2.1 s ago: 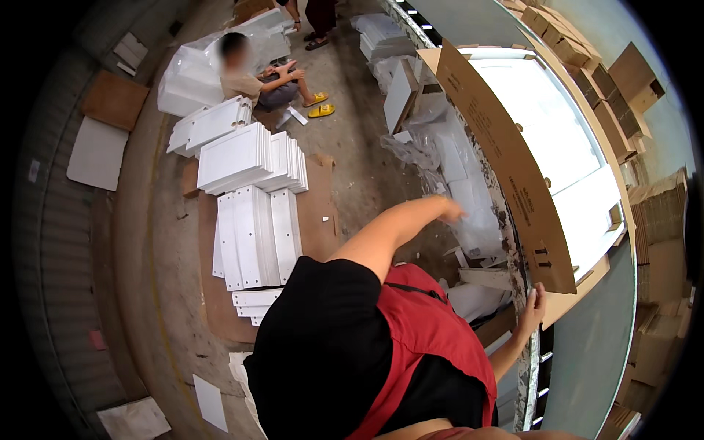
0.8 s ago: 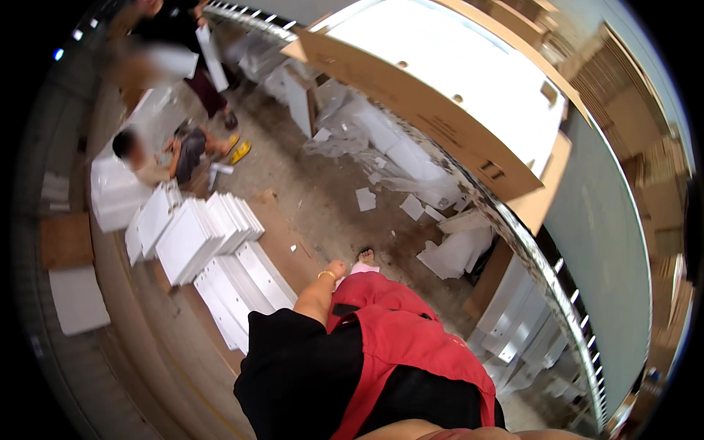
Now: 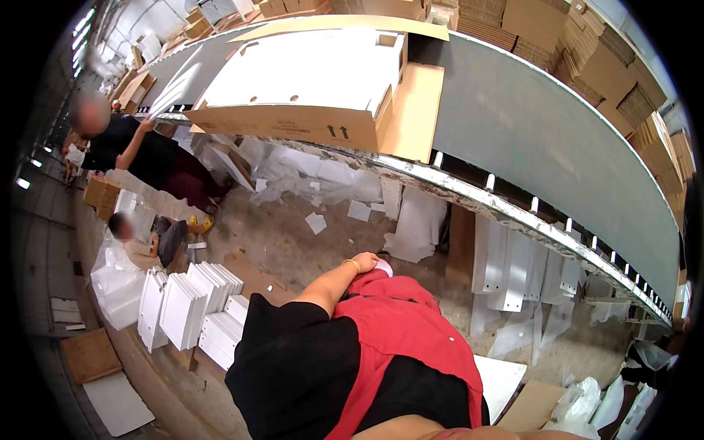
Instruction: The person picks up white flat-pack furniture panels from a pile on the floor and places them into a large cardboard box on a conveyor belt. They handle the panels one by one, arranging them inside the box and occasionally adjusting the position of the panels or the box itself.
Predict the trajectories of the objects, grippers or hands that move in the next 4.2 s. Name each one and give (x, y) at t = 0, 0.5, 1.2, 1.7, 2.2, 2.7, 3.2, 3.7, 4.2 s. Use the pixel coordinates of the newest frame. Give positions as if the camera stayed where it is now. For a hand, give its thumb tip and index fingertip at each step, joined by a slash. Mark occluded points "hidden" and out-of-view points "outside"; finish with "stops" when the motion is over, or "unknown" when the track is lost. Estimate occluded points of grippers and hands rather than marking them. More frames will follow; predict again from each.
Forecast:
left hand: (375, 264)/(377, 262) (377, 253)/(377, 253) (365, 256)/(368, 256) (350, 260)/(351, 260) (378, 227)/(379, 228) (434, 253)/(433, 254) (335, 144)/(316, 141) (408, 234)/(406, 237) (488, 245)/(491, 246)
right hand: (462, 350)/(459, 353) (491, 355)/(487, 358) (469, 304)/(466, 311) (449, 284)/(447, 289) (412, 340)/(409, 343) (433, 358)/(426, 360) (528, 326)/(523, 329) (471, 333)/(469, 333) (447, 370)/(445, 369)

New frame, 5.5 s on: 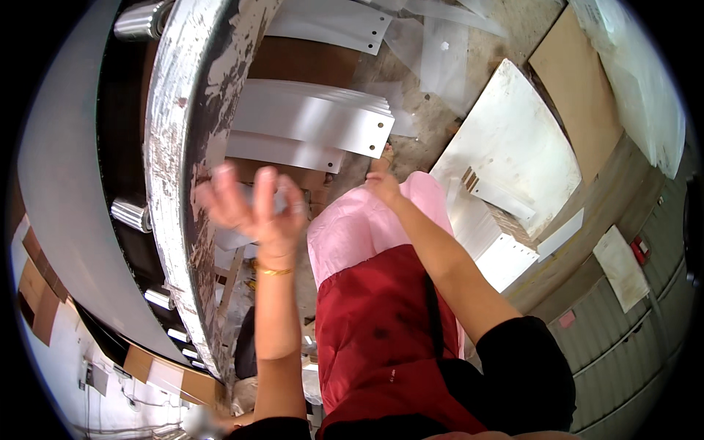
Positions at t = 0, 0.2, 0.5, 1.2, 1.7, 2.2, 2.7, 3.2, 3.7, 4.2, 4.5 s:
white slat with corner holes: (277, 151) (277, 151) (264, 146) (279, 227) (304, 246) (361, 245) (447, 200) (459, 268) (423, 303) (425, 337) (421, 355)
white slat with single end hole: hidden hidden hidden hidden hidden (486, 253) (474, 263) (537, 309) (485, 317) (439, 349) (432, 365)
white slat with brown edge: hidden hidden hidden hidden hidden hidden hidden (412, 342) (412, 342) (402, 327) (403, 332)
left hand: (272, 179)/(255, 162) (299, 201)/(289, 184) (271, 228)/(270, 219) (252, 207)/(261, 205) (337, 234)/(341, 248) (410, 249)/(405, 268) (473, 252)/(462, 231) (477, 269)/(478, 255) (456, 302)/(453, 290) (440, 343)/(440, 335) (430, 359)/(428, 359)
right hand: (365, 181)/(366, 177) (352, 168)/(361, 163) (326, 163)/(343, 159) (324, 299)/(330, 283) (462, 247)/(474, 242) (488, 234)/(495, 227) (466, 257)/(487, 255) (530, 297)/(544, 304) (490, 330)/(493, 330) (385, 319)/(379, 329) (386, 325)/(381, 331)

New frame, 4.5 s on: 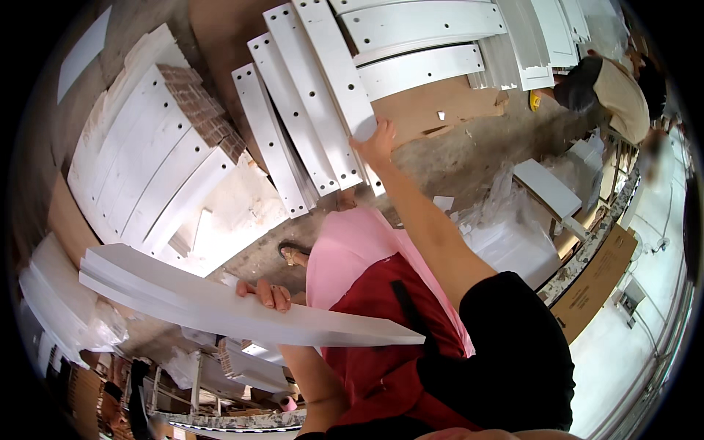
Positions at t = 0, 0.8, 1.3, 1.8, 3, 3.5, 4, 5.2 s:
white slat with corner holes: (253, 326) (254, 266) (326, 291) (337, 282) (302, 383) outside outside outside
white slat with single end hole: (231, 307) (245, 241) (317, 276) hidden (302, 380) outside outside outside
white slat with brown edge: (341, 71) (275, 189) (263, 197) (278, 184) (306, 383) outside outside outside
wide white drilled slat: (418, 68) (418, 68) (418, 68) (410, 76) (327, 411) outside outside outside
left hand: (234, 306)/(238, 285) (285, 237)/(296, 212) (289, 253)/(299, 234) (295, 253)/(305, 236) (313, 394)/(299, 350) outside/(293, 421) outside/(308, 437) outside/(254, 430)
right hand: (351, 140)/(377, 118) (375, 302)/(348, 255) (390, 108)/(389, 111) (376, 104)/(378, 107) (420, 337)/(425, 319) outside outside outside

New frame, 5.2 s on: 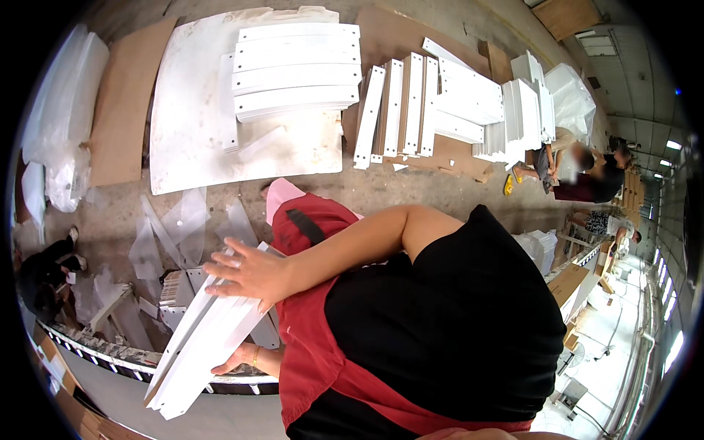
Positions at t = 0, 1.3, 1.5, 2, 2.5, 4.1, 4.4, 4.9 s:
white slat with corner holes: (211, 352) (112, 382) (115, 383) (101, 365) (93, 370) hidden hidden hidden
white slat with single end hole: (209, 340) (109, 377) (112, 380) (103, 366) (94, 368) hidden hidden hidden
white slat with brown edge: (200, 330) (105, 373) (109, 377) (105, 366) (96, 367) hidden hidden hidden
wide white drilled slat: (185, 328) (98, 375) (105, 379) (109, 370) (97, 371) hidden hidden hidden
left hand: (210, 366)/(197, 344) (127, 382)/(122, 381) (140, 391)/(129, 381) (116, 379)/(115, 371) (90, 351)/(100, 358) (93, 182)/(98, 178) (63, 275)/(66, 272) (57, 285)/(76, 281)
right hand: (262, 311)/(209, 290) (93, 360)/(56, 332) (92, 359)/(63, 343) (76, 325)/(77, 319) (67, 323)/(72, 323) (98, 285)/(103, 281) (67, 275)/(75, 252) unknown

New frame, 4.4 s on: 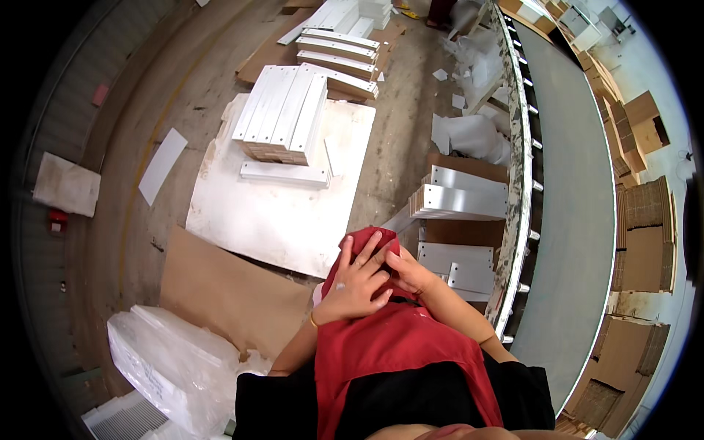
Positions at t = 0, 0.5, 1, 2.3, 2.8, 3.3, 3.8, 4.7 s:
left hand: (381, 284)/(380, 273) (403, 148)/(406, 134) (391, 79)/(389, 85) outside outside outside outside/(366, 3) outside
right hand: (387, 251)/(366, 245) (492, 97)/(459, 77) (412, 76)/(404, 66) outside outside outside outside outside

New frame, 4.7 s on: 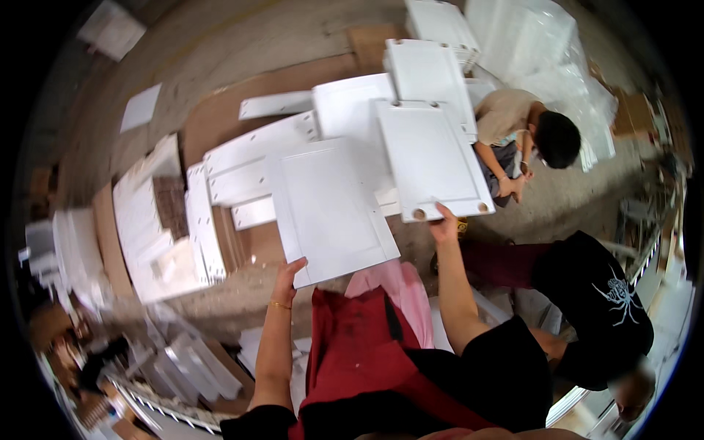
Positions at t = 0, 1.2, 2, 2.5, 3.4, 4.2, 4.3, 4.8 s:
white framed door panel: (328, 211) (259, 364) (242, 386) (211, 402) (150, 390) (144, 418) (147, 419) (162, 427)
white door panel with hinge holes: (433, 159) (261, 265) (199, 330) (178, 349) (125, 313) (112, 330) (108, 336) (136, 402)
left hand: (304, 262)/(305, 253) (265, 379)/(270, 375) (236, 379)/(244, 373) (206, 389)/(211, 385) (164, 396)/(165, 393) (158, 421)/(159, 419) (156, 420)/(159, 420) (162, 418)/(164, 418)
right hand: (437, 205)/(437, 197) (244, 306)/(251, 305) (165, 324)/(170, 321) (160, 346)/(164, 343) (111, 318)/(114, 318) (99, 342)/(101, 338) (97, 346)/(99, 342) (119, 388)/(124, 390)

